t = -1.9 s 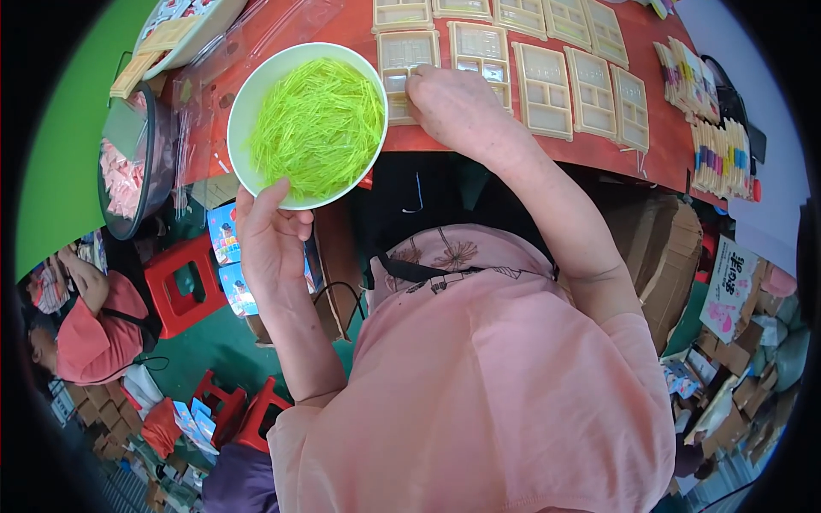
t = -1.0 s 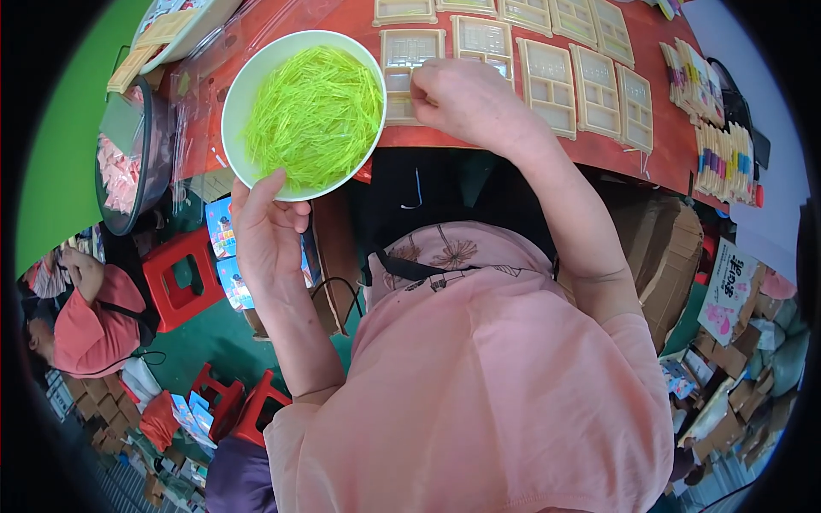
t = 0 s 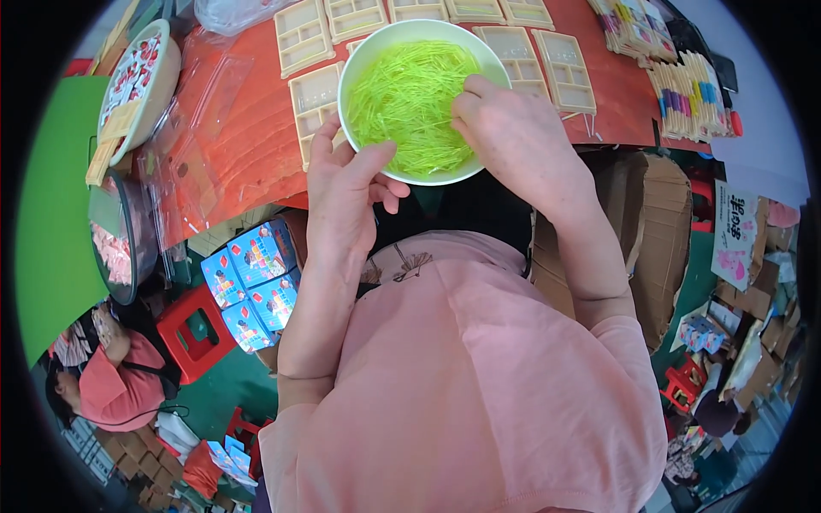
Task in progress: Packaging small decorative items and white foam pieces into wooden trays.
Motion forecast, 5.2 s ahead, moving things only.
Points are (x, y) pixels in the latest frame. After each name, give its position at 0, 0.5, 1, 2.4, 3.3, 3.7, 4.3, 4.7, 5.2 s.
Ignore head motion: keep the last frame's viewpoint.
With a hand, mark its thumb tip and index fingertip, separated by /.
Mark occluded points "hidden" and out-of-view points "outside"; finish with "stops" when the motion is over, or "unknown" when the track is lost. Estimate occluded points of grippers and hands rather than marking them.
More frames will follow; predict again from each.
white bowl of green sticks: (425, 103) (425, 88) (456, 89) (506, 90) (153, 11) (159, 4) stops
bunch of pink packets: hidden hidden hidden hidden hidden hidden hidden (125, 246) (104, 218)
left hand: (390, 144)/(352, 116) (385, 127)/(358, 103) (416, 121)/(379, 96) (453, 111)/(425, 88) (146, 30)/(146, 29) (149, 53)/(151, 53) (150, 241)/(121, 237) (128, 244)/(124, 244) (102, 199)/(100, 193)
right hand: (464, 122)/(472, 118) (581, 87)/(580, 82) (525, 110)/(540, 105) (568, 77)/(575, 52) (526, 76)/(519, 73) (512, 71)/(510, 73) (492, 77)/(489, 77) (460, 77)/(458, 79) (391, 74)/(389, 71)

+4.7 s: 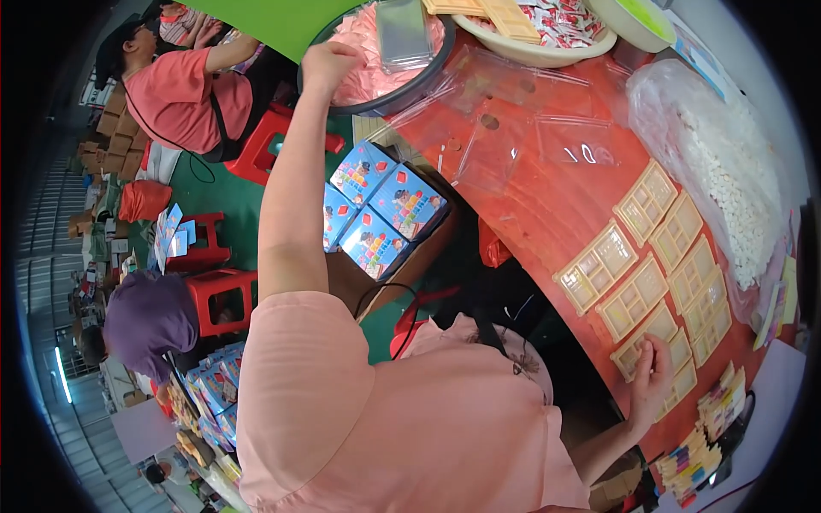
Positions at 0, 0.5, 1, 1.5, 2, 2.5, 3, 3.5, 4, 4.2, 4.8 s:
bunch of pink packets: (353, 58) (409, 45) (615, 217) (619, 231) (575, 193) (573, 212) (605, 240) (624, 281) (644, 319) (648, 314) (634, 364)
small pink packet: hidden hidden hidden hidden (600, 301) (579, 282) stops
small pink packet: hidden hidden hidden hidden hidden hidden (613, 293) (621, 321) stops
small pink packet: hidden hidden hidden hidden hidden hidden hidden hidden (641, 337) (641, 356) hidden
left hand: (358, 62)/(354, 56) (434, 36)/(432, 25) (624, 220)/(623, 208) (624, 231)/(625, 226) (587, 189)/(580, 171) (582, 207)/(581, 195) (619, 241)/(617, 228) (633, 280)/(635, 271) (649, 325)/(654, 318) (656, 318)/(660, 310) (639, 373)/(643, 372)
right hand: (648, 345)/(646, 339) (644, 317)/(644, 308) (612, 263)/(609, 261) (629, 269)/(625, 270) (619, 299)/(619, 296) (586, 292)/(595, 284) (627, 308)/(619, 305) (637, 332)/(636, 330) (655, 339)/(649, 339) (656, 360)/(650, 363) (666, 369)/(664, 364)

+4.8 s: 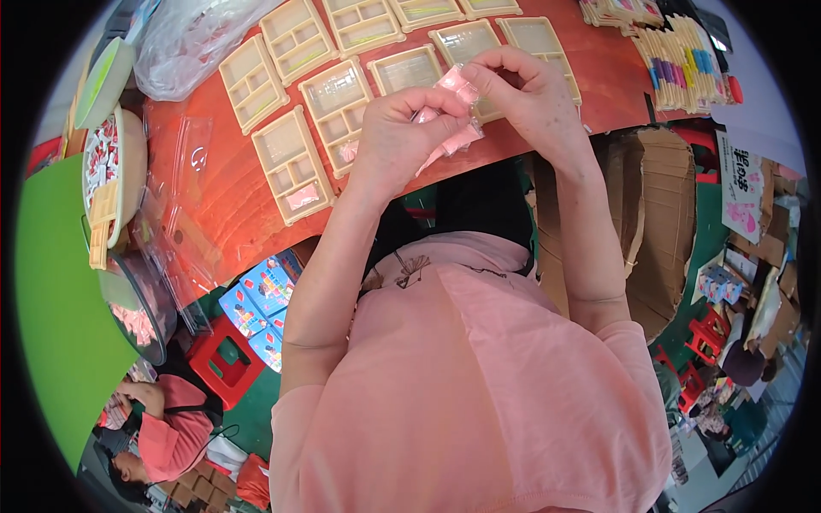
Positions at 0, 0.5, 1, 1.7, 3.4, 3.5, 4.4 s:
bunch of pink packets: (444, 126) (453, 115) (480, 110) (450, 91) (332, 87) (333, 87) (307, 115)
small pink packet: (458, 85) (497, 100) stops
small pink packet: hidden hidden hidden (512, 25) (483, 1) stops
left hand: (462, 119)/(464, 111) (466, 105)/(463, 98) (492, 102)/(485, 97) (461, 70)/(457, 67) (319, 52)/(315, 50) (322, 52)/(317, 51) (300, 85)/(290, 78)
right hand: (467, 75)/(465, 74) (517, 82)/(520, 78) (582, 69)/(576, 70) (527, 19)/(525, 18) (343, 60)/(356, 70) (345, 56)/(357, 66) (326, 63)/(334, 67)

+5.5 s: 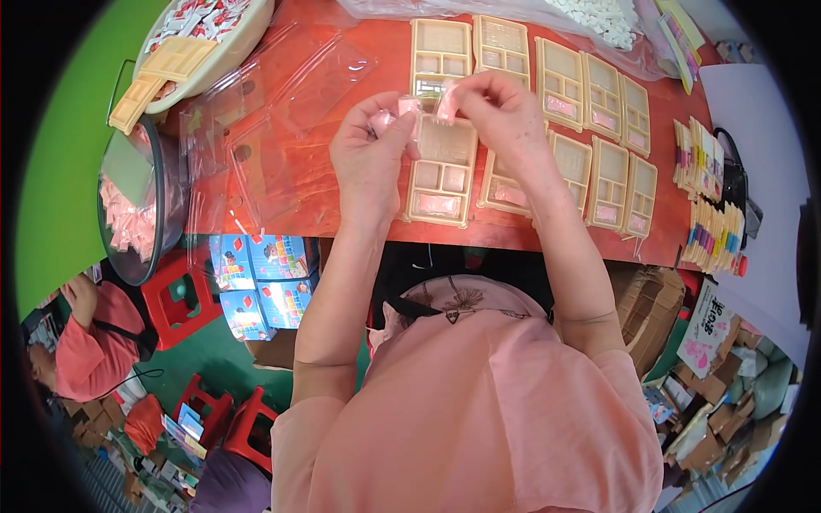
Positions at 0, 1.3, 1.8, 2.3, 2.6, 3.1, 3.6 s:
bunch of pink packets: (396, 118) (423, 115) (484, 156) (422, 150) (220, 84) hidden hidden
left hand: (410, 114)/(396, 95) (439, 115)/(442, 92) (493, 151)/(481, 137) (416, 128)/(415, 114) (217, 79)/(216, 62) (113, 150)/(99, 154) (260, 21)/outside
right hand: (456, 90)/(454, 90) (524, 190)/(509, 175) (505, 166)/(502, 159) (480, 169)/(473, 146) (522, 194)/(512, 183) (542, 191)/(533, 184) (533, 210)/(525, 206)

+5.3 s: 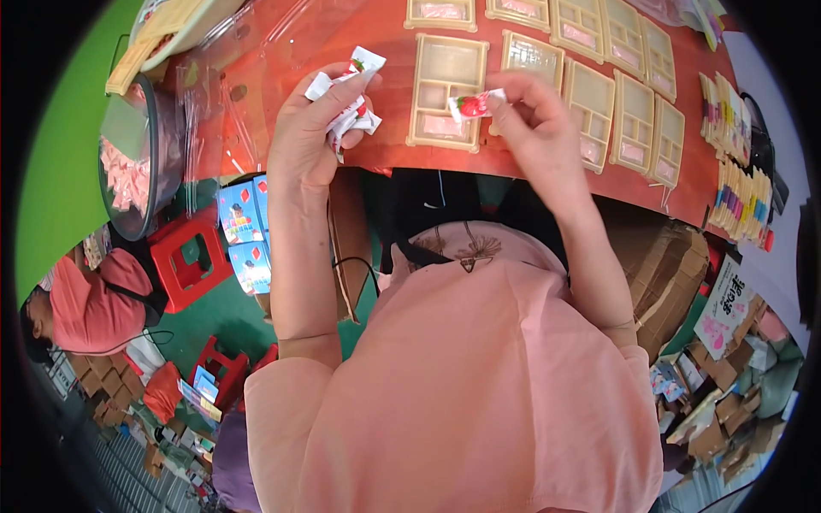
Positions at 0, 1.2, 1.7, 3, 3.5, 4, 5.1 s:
bunch of strawberry sachets: (346, 99) (445, 104) (486, 123) (536, 151) (567, 164) (582, 166) (613, 166)
strawberry print sachet: (476, 105) hidden hidden (433, 126) stops
left hand: (363, 79)/(361, 69) (465, 75)/(466, 68) (492, 78)/(503, 92) (550, 126)/(550, 107) (586, 142)/(581, 120) (596, 149)/(600, 137) (624, 161)/(624, 137)
right hand: (486, 103)/(484, 87) (557, 136)/(554, 127) (536, 132)/(534, 120) (580, 147)/(586, 141) (632, 155)/(631, 147) (640, 173)/(641, 158) (660, 168)/(665, 171)

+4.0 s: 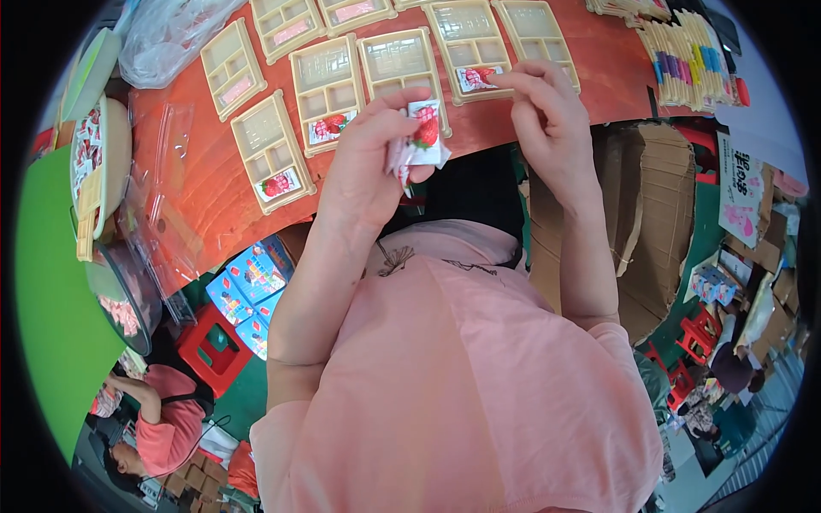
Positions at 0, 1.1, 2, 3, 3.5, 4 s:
bunch of strawberry sachets: (419, 137) (461, 114) (411, 76) (375, 66) (396, 32) (361, 54)
left hand: (418, 112)/(429, 93) (466, 101)/(462, 73) (413, 41)/(414, 31) (373, 30)/(375, 16) outside (338, 24)/(345, 19)
right hand: (511, 98)/(496, 82) (550, 75)/(562, 75) outside outside outside (450, 4)/outside

